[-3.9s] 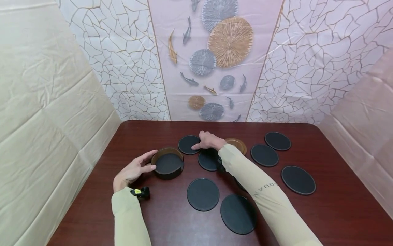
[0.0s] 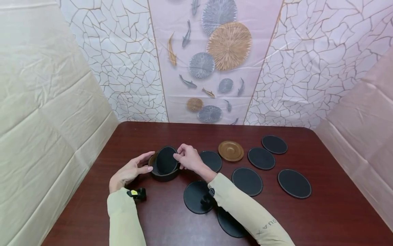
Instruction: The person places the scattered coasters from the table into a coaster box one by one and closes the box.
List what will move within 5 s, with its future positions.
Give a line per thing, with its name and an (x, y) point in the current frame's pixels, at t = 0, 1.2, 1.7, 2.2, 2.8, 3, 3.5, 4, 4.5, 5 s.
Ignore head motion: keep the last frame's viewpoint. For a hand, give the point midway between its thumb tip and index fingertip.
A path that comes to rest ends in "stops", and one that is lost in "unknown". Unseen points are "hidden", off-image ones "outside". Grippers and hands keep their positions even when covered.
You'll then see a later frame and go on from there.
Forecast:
right hand: (179, 155) (184, 162) (191, 163) (204, 158) (214, 153) (215, 154) (216, 158) (216, 155) (214, 162) (213, 153)

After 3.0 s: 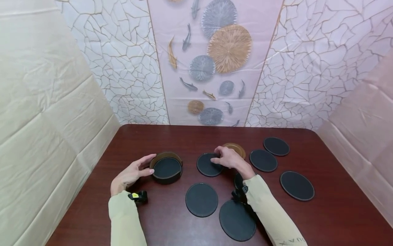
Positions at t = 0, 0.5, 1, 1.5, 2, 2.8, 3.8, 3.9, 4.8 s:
round black coaster: (209, 165) (210, 165) (210, 166) (207, 169) (206, 166) (201, 152) (179, 156) (177, 156) (166, 164)
right hand: (217, 156) (217, 160) (218, 157) (216, 164) (214, 155) (210, 143) (192, 149) (190, 149) (179, 157)

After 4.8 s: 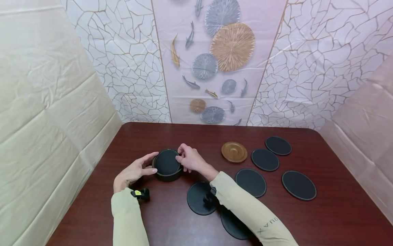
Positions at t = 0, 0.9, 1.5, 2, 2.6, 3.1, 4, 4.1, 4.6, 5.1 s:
round black coaster: (202, 198) (202, 198) (202, 198) (202, 198) (203, 199) (203, 198) (194, 185) (192, 179) (187, 169) (180, 156)
right hand: (181, 156) (192, 158) (202, 174) (203, 186) (207, 188) (208, 187) (205, 175) (204, 171) (200, 163) (193, 154)

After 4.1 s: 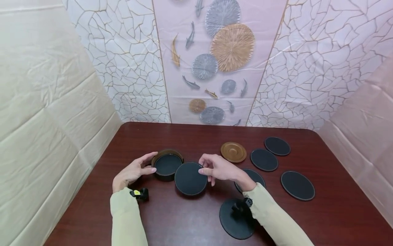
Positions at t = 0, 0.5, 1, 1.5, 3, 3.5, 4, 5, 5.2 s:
round black coaster: (191, 179) (186, 168) (179, 156) (173, 156) (167, 164) stops
right hand: (203, 171) (200, 163) (193, 154) (186, 153) (184, 158) (196, 163) (205, 175) (226, 209) (233, 209)

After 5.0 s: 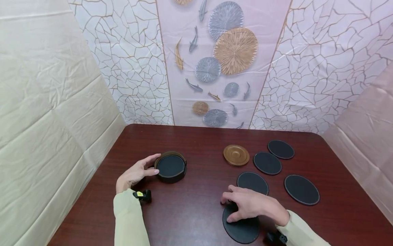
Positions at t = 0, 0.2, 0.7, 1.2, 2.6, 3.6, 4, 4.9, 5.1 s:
round black coaster: (241, 223) (241, 223) (241, 223) (242, 221) (205, 168) (190, 157) (185, 157) (170, 163) (170, 165)
right hand: (228, 212) (235, 212) (240, 211) (241, 205) (219, 165) (204, 156) (198, 155) (187, 163) (188, 163)

